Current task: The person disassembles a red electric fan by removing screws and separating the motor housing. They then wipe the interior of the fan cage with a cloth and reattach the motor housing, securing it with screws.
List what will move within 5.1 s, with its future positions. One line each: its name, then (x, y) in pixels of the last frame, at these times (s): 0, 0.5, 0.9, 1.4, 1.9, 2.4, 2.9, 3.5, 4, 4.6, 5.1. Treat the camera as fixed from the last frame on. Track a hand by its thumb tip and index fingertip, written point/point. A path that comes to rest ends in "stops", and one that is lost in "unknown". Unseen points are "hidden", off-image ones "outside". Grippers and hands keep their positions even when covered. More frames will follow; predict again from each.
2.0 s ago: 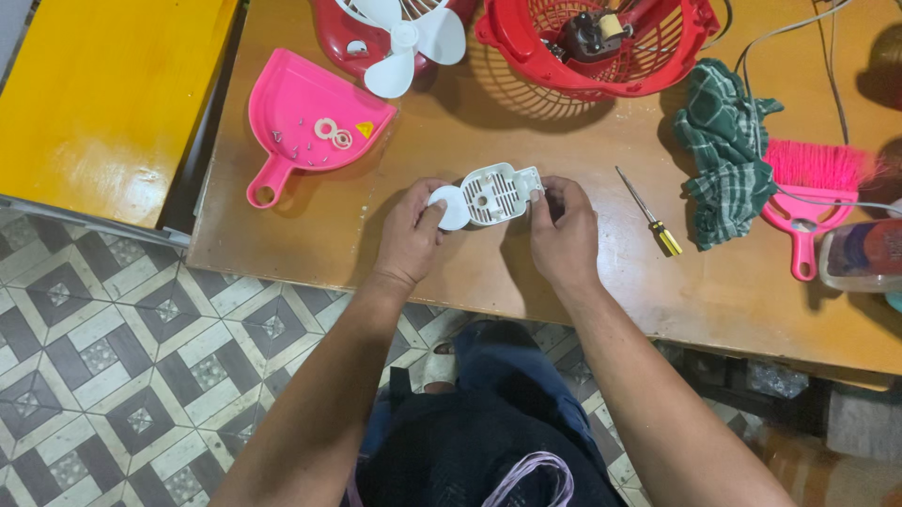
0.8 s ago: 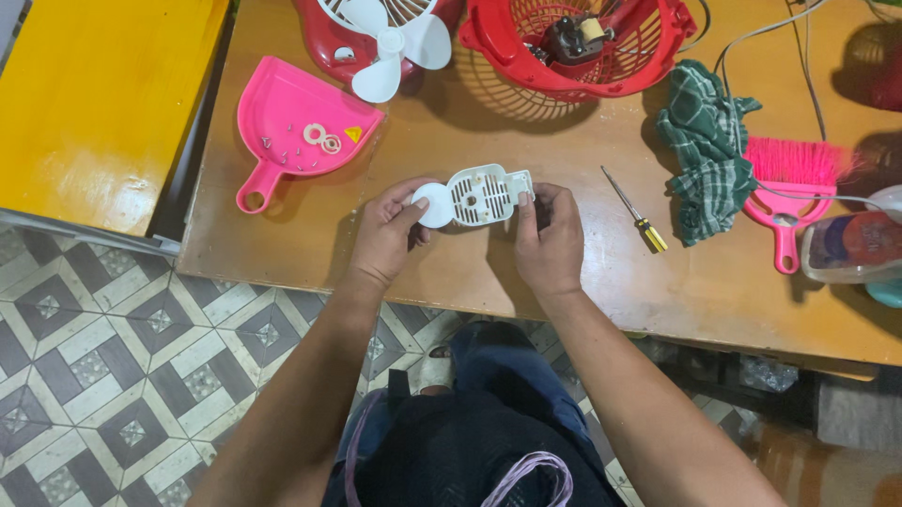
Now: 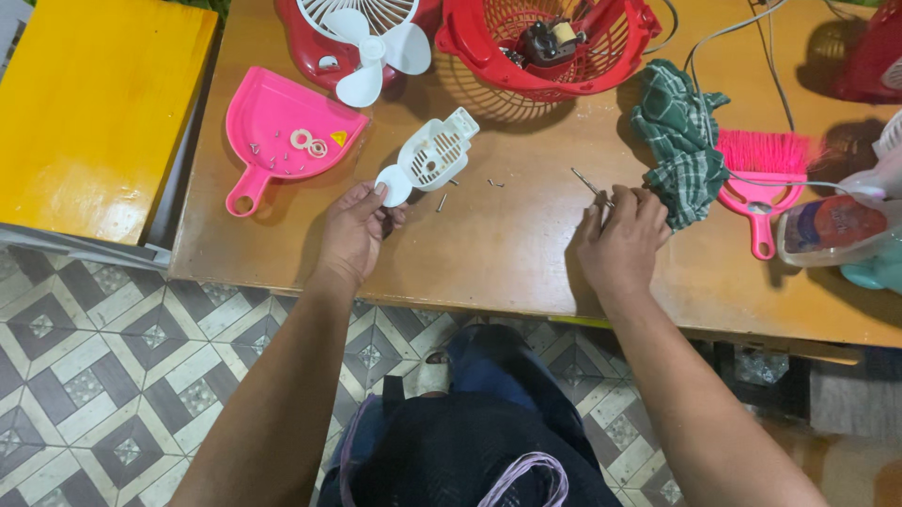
white slotted plastic motor cover: (428, 156) (429, 161) (414, 161) (393, 160) (378, 158) (372, 151) stops
left hand: (381, 187)/(387, 188) (386, 189)/(396, 187) (369, 190)/(379, 188) (348, 197)/(361, 190) (351, 197)/(360, 192) (336, 207)/(330, 197) (374, 209)/(385, 232) (391, 220)/(392, 237) (390, 221)/(387, 233) (382, 204)/(399, 227) (380, 206)/(394, 230)
right hand: (589, 209)/(606, 190) (486, 185)/(492, 180) (487, 193)/(488, 189) (476, 184)/(478, 178) (479, 187)/(482, 182) (486, 192)/(486, 182) (496, 195)/(492, 180) (496, 199)/(495, 188) (496, 200)/(494, 190) (410, 222)/(410, 210) (388, 233)/(383, 216)

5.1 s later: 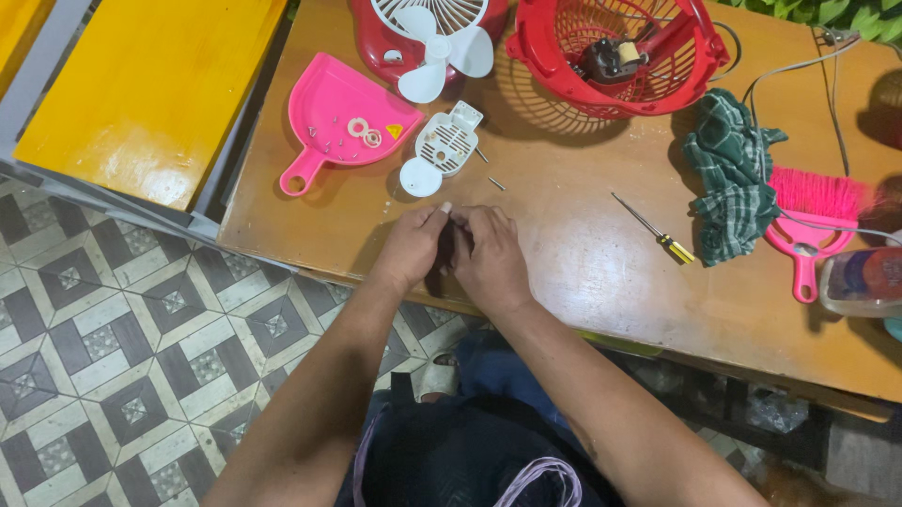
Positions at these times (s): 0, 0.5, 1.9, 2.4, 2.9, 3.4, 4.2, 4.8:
left hand: (448, 206)/(457, 231) (449, 208)/(452, 229) (458, 209)/(456, 237) (464, 211)/(476, 233) (475, 200)/(499, 215) (379, 118)/(371, 144) (351, 125)/(320, 98) (344, 121)/(324, 93)
right hand: (457, 233)/(455, 216) (473, 213)/(477, 205) (488, 213)/(493, 205) (470, 242)/(470, 229) (489, 236)/(483, 219) (594, 237)/(595, 227) (588, 235)/(592, 222) (586, 237)/(590, 224)

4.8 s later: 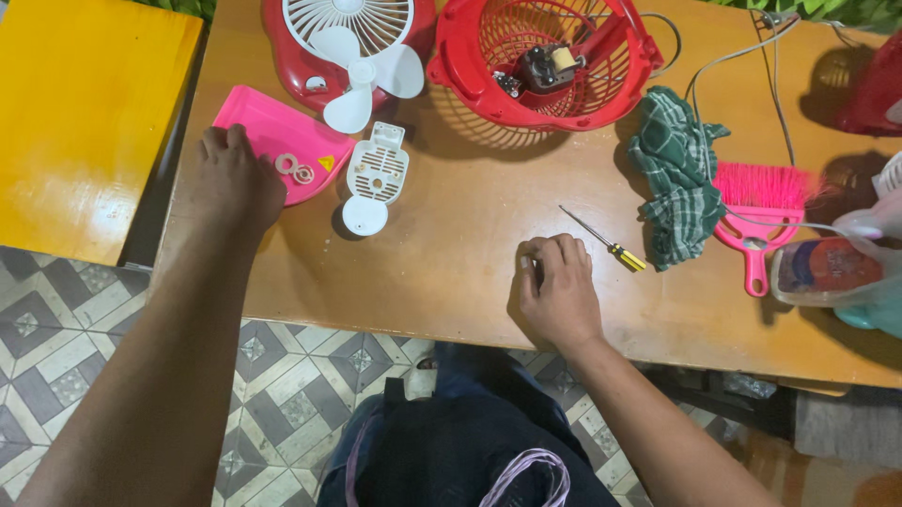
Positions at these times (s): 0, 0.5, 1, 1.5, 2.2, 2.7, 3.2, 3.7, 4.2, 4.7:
yellow and black handled screwdriver: (609, 245) (609, 245) (609, 245) (609, 245) (609, 245) (609, 245) (609, 245) (609, 245) (616, 256) (697, 231)
red plastic fan cage: (545, 54) (545, 54) (545, 54) (545, 54) (545, 54) (545, 54) (545, 54) (548, 46) (537, 105) (533, 148)
left hand: (266, 162)/(240, 135) (324, 233)/(291, 194) (484, 271)/(464, 217) (507, 268)/(491, 222) (514, 274)/(497, 222) (513, 275)/(497, 226) (451, 222)/(430, 181) (513, 136)/(509, 80) (492, 207)/(502, 160) (488, 218)/(446, 200)
right hand: (527, 263)/(530, 250) (559, 260)/(582, 226) (666, 256)/(720, 220) (649, 250)/(683, 216) (671, 250)/(724, 217) (667, 254)/(716, 219) (653, 275)/(673, 236) (650, 267)/(657, 239) (661, 274)/(670, 255) (754, 216)/(742, 214)

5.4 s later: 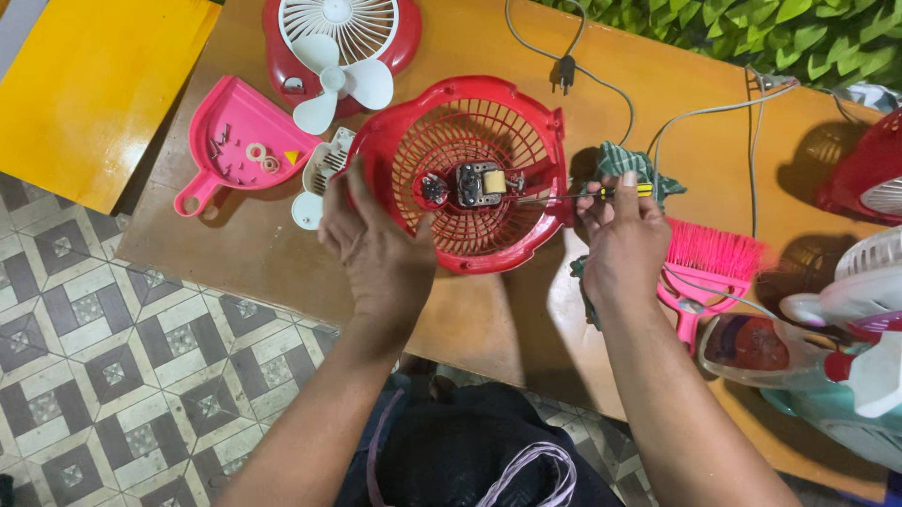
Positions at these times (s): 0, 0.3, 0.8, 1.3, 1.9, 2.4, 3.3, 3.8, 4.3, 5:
yellow and black handled screwdriver: (593, 194) (587, 203) (587, 200) (580, 199) (564, 177) (547, 193) (564, 275) (529, 278) stops
left hand: (429, 220)/(358, 169) (468, 198)/(453, 177) (467, 183)/(465, 182) (461, 181)/(457, 179) (454, 168)/(456, 174) (450, 184)/(459, 173) (475, 188)/(474, 172) (473, 182)/(477, 173) (472, 195)/(477, 182) (460, 181)/(467, 177)
right hand: (633, 176)/(614, 186) (622, 185)/(601, 193) (620, 183)/(599, 192) (603, 178)/(581, 187) (563, 161)/(556, 183) (564, 170)/(553, 189) (578, 266)/(622, 251) (518, 224)/(513, 238) (515, 227)/(512, 243) (471, 218)/(484, 167)

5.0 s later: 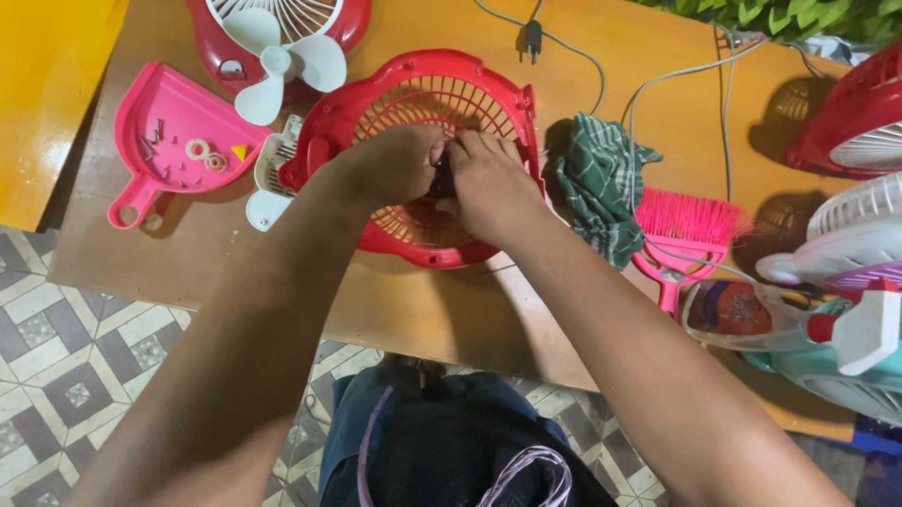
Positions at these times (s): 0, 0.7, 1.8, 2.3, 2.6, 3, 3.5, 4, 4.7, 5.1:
left hand: (427, 166)/(433, 160) (421, 164)/(429, 160) (425, 157)/(424, 150) (413, 158)/(412, 159) (425, 174)/(427, 156) (425, 164)/(422, 162) (422, 164)/(428, 164) (401, 124)/(399, 138) (334, 269)/(326, 250) (347, 235)/(316, 233)
right hand: (442, 205)/(451, 149) (438, 203)/(448, 155) (435, 204)/(444, 147) (440, 204)/(448, 146) (443, 201)/(450, 155) (443, 201)/(448, 153) (443, 204)/(450, 149) (440, 206)/(450, 148) (432, 173)/(441, 164) (435, 174)/(442, 163)

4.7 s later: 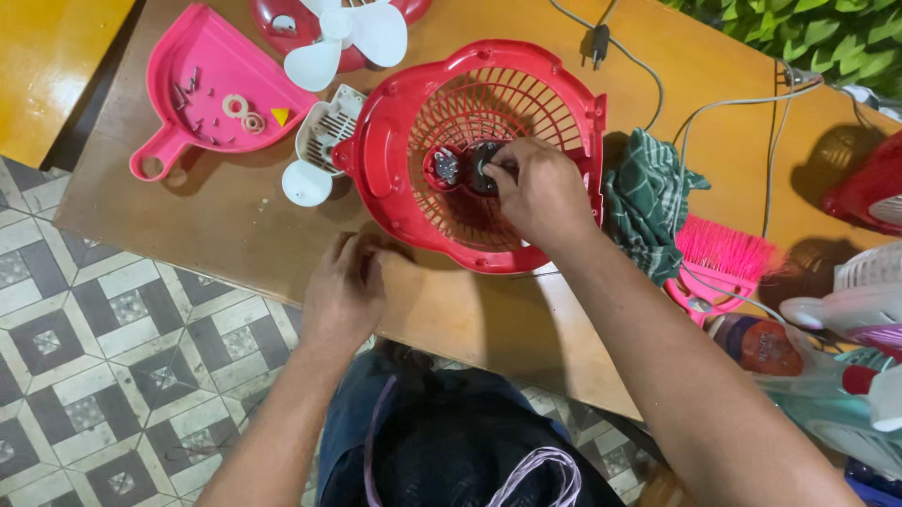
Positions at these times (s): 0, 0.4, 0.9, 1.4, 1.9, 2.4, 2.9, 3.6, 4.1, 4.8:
small metal fan motor: (488, 168) (487, 168) (493, 164) (493, 163) (493, 165) (487, 158) (488, 157) (491, 150) (489, 153) (517, 170)
left hand: (373, 257)/(368, 236) (402, 226)/(369, 218) (470, 183)/(485, 139) (474, 184)/(482, 153) (468, 181)/(480, 154) (470, 180)/(476, 156) (477, 177)/(481, 154) (475, 174)/(484, 160) (479, 178)/(487, 149) (497, 175)/(492, 155)
right hand: (490, 173)/(501, 166) (494, 174)/(501, 165) (502, 172)/(501, 158) (504, 171)/(506, 161) (501, 174)/(508, 160) (499, 182)/(503, 170) (501, 179)/(507, 168) (496, 175)/(511, 176) (494, 174)/(505, 160) (590, 261)/(586, 267)

